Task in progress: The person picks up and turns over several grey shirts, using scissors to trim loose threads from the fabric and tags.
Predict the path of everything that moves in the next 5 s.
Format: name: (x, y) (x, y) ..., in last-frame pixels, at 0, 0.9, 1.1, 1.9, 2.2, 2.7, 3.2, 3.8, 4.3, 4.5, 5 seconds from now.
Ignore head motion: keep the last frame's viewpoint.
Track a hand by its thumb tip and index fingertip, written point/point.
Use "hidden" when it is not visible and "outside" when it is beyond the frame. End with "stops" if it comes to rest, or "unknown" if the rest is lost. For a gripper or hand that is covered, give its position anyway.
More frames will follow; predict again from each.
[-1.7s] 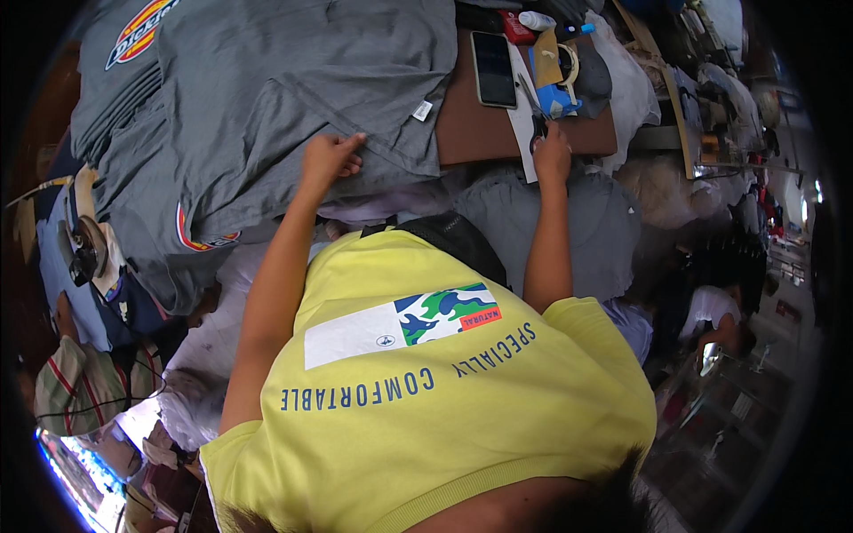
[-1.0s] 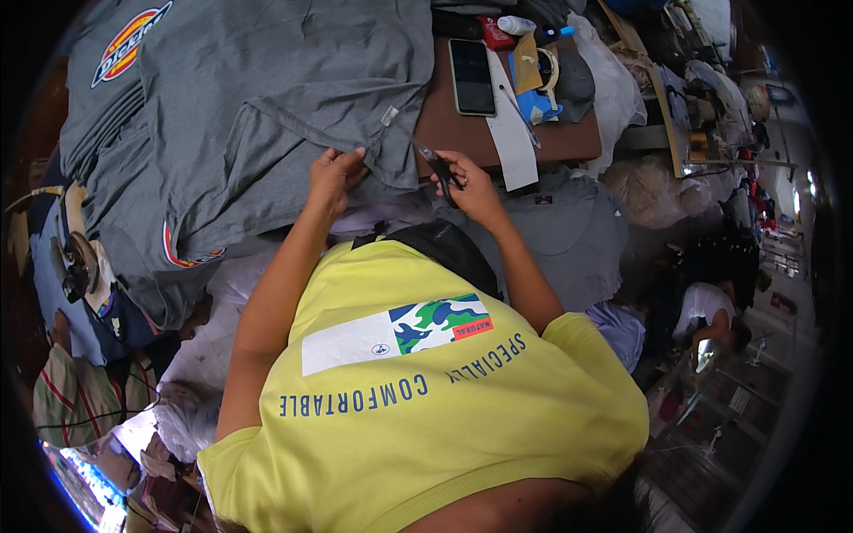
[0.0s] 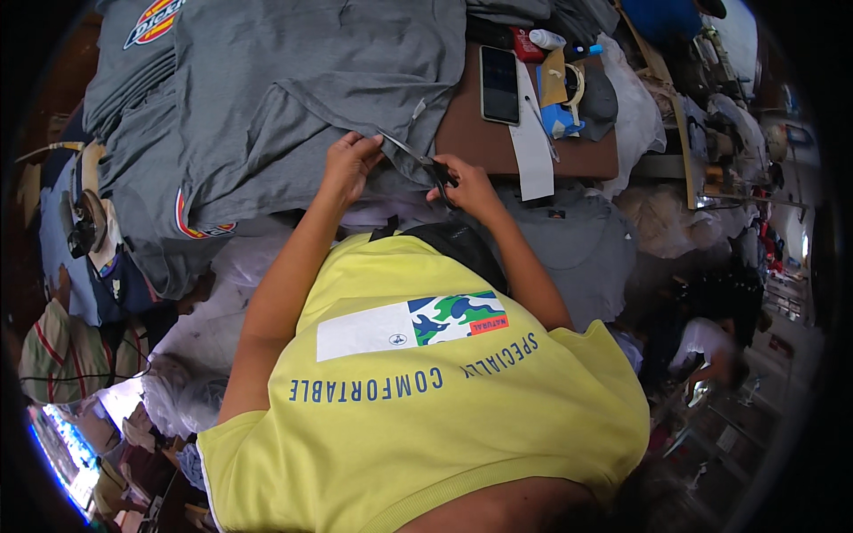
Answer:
black-handled scissors: (429, 163) (422, 149) (497, 117) (530, 140) stops
grey Dickies T-shirt: (320, 87) (315, 77) (313, 72) (304, 56) (331, 47) (322, 62) (340, 79) (355, 117) (359, 97) (397, 147) (397, 124)
left hand: (378, 139)/(374, 132) (383, 138)/(380, 129) (370, 132)/(376, 133) (423, 165)/(428, 135) (286, 80)/(312, 57) (239, 73)/(273, 42) (198, 99)/(231, 62) (213, 139)/(237, 114) (247, 120)/(263, 117) (250, 128)/(267, 113) (148, 166)/(174, 134)
right hand: (429, 199)/(437, 163) (422, 185)/(433, 147) (487, 143)/(500, 112) (475, 132)/(467, 109) (492, 153)/(503, 125) (309, 63)/(321, 37) (360, 71)/(345, 66) (403, 101)/(378, 107) (435, 43)/(389, 67) (435, 102)/(408, 99) (549, 120)/(538, 76)

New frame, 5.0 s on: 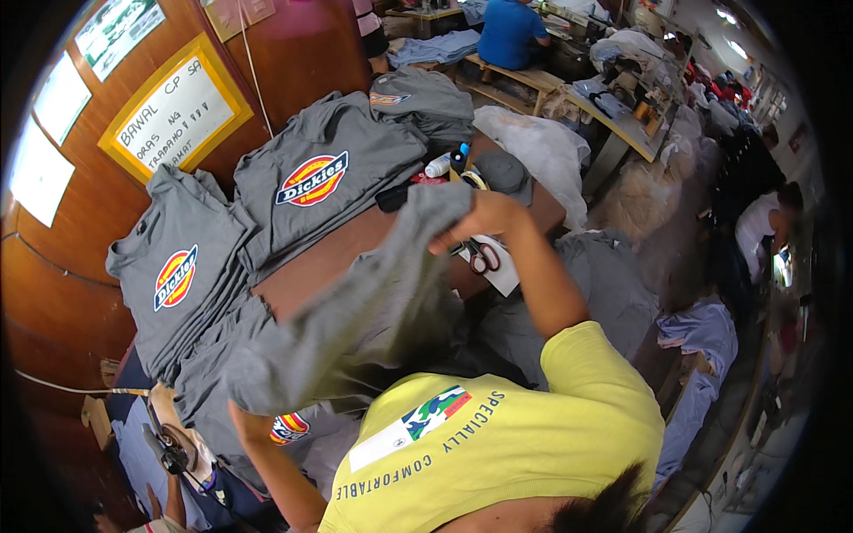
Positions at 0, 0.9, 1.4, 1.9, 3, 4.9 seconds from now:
grey Dickies T-shirt: (367, 313) (325, 282) (323, 288) (290, 291) (300, 245) (224, 226)
left hand: (224, 395)/(234, 371) (285, 384)/(285, 365) (267, 409)/(264, 414) (317, 350)/(298, 341) (368, 326)/(361, 312) unknown
right hand: (436, 254)/(415, 231) (435, 268)/(424, 261) (485, 266)/(489, 257) (329, 352)/(302, 336) (309, 196)/(298, 197) (469, 31)/(454, 15)

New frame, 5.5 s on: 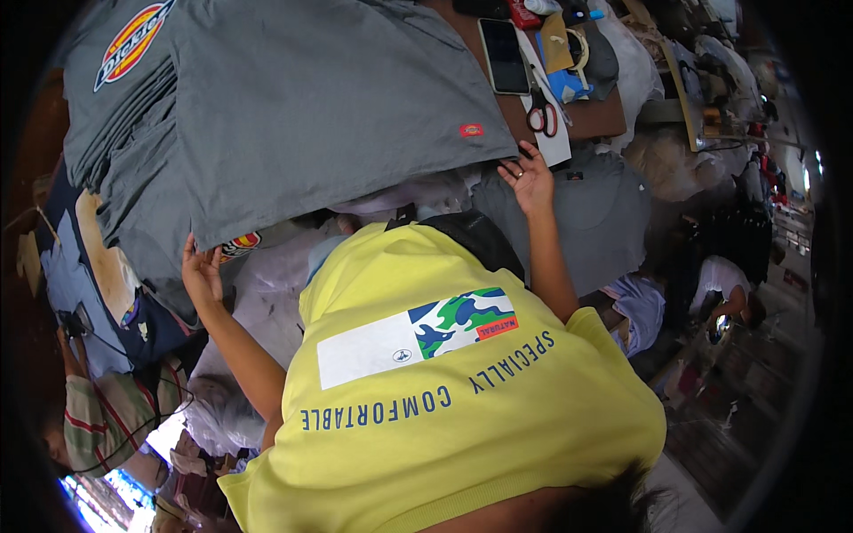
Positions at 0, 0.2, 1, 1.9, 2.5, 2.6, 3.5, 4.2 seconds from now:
grey Dickies T-shirt: (327, 107) (328, 111) (318, 130) (333, 139) (317, 135) (319, 131) (325, 107) (336, 101)
left hand: (197, 247)/(194, 235) (196, 240)/(192, 231) (199, 245)/(192, 236) (345, 212)/(366, 187) (165, 190)/(164, 181) (164, 168)/(166, 162) (168, 179)/(170, 166) (230, 149)/(204, 137)
right hand: (527, 155)/(523, 143) (516, 147)/(520, 140) (516, 148)/(524, 137) (413, 192)/(386, 184) (496, 106)/(496, 92) (484, 80)/(489, 66) (465, 71)/(473, 70) (442, 88)/(449, 63)

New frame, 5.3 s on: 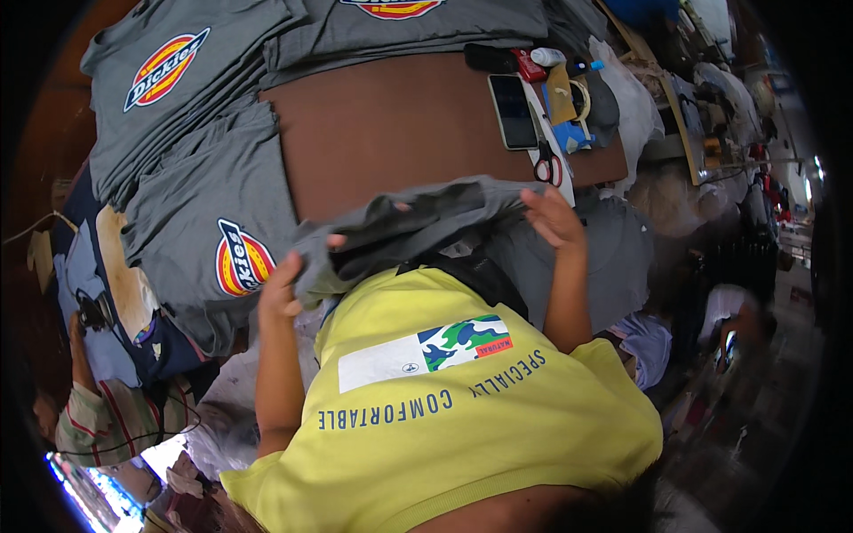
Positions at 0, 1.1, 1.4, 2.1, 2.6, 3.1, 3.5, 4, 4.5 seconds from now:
grey Dickies T-shirt: (407, 227) (430, 278) (370, 185) (364, 182) (358, 177) (356, 173) (366, 192) (374, 202) (390, 207)
left hand: (281, 256)/(320, 245) (189, 369)/(189, 334) (192, 173)/(203, 163) (237, 138)/(260, 139) (221, 127)/(249, 127) (395, 202)/(398, 166) (418, 232)/(378, 168) (407, 270)/(395, 186) (241, 309)/(241, 257)
right hand: (530, 194)/(511, 183) (647, 230)/(619, 204) (521, 66)/(485, 71) (459, 71)/(442, 82) (460, 59)/(435, 71) (412, 197)/(371, 203) (428, 215)/(384, 209) (425, 240)/(384, 203) (625, 184)/(559, 154)

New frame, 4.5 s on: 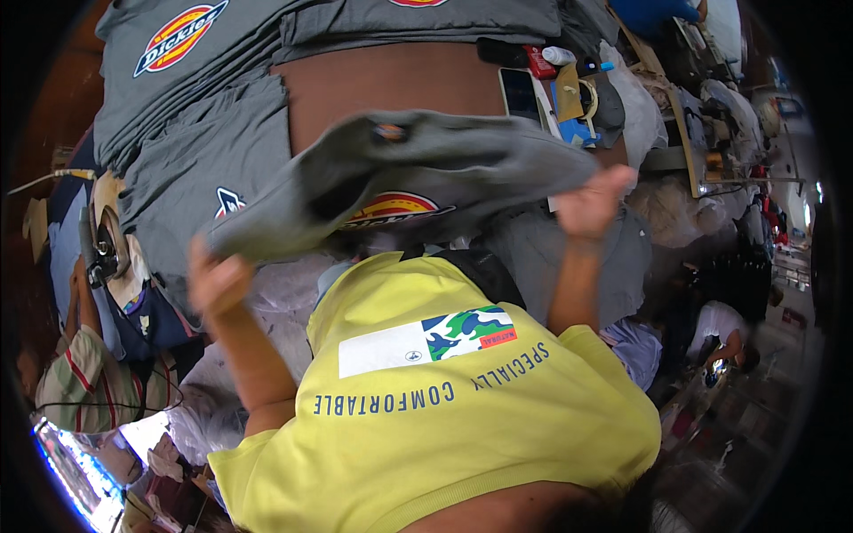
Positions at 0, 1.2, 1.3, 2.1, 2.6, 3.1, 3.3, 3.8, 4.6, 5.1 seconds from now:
grey Dickies T-shirt: (393, 180) (412, 139) (409, 129) (405, 150) (390, 160) (377, 164) (377, 164) (380, 163) (381, 151) (360, 155)
left hand: (234, 277)/(238, 224) (377, 6)/(400, 27) outside/(384, 15) (315, 17)/(351, 26) (260, 88)/(302, 80) (251, 118)/(292, 100) (249, 119)/(289, 100) (250, 117)/(290, 100) (357, 101)/(345, 84) (275, 237)/(263, 241)
right hand: (628, 176)/(563, 142) (474, 36)/(435, 56) (478, 43)/(436, 63) (519, 167)/(527, 165) (498, 192)/(495, 185) (494, 200)/(487, 193) (495, 201)/(489, 194) (496, 202)/(492, 193) (503, 151)/(503, 142) (298, 76)/(301, 69)

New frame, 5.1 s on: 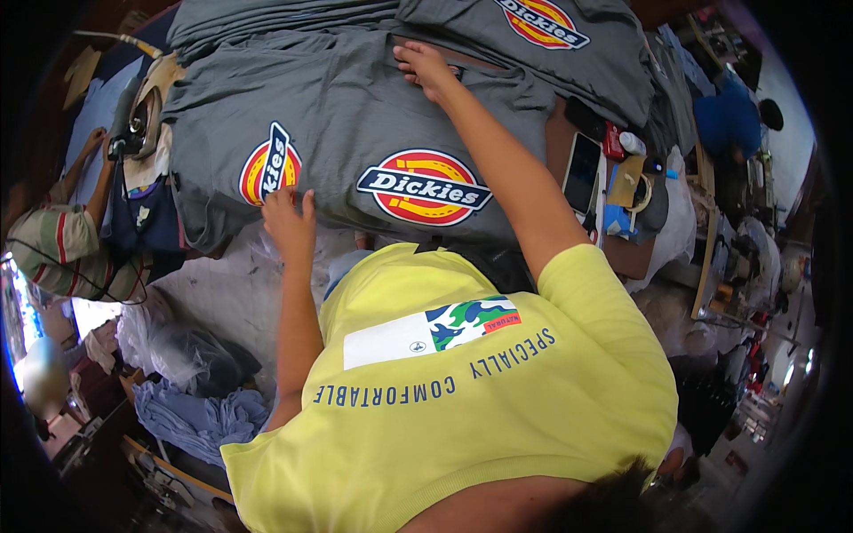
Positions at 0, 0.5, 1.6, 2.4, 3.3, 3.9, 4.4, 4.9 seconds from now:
grey Dickies T-shirt: (420, 153) (429, 160) (442, 170) (445, 176) (440, 173) (450, 169) (423, 164) (431, 164)
left hand: (308, 193)/(295, 191) (336, 202)/(330, 187) (362, 228)/(356, 221) (376, 258)/(364, 248) (355, 243)/(343, 206) (359, 253)/(365, 240) (276, 187)/(271, 187) (280, 151)/(275, 145)
right hand: (397, 52)/(401, 47) (499, 110)/(505, 99) (510, 110)/(507, 101) (514, 122)/(512, 113) (516, 120)/(516, 113) (524, 134)/(527, 125) (445, 84)/(455, 56) (531, 154)/(542, 142)

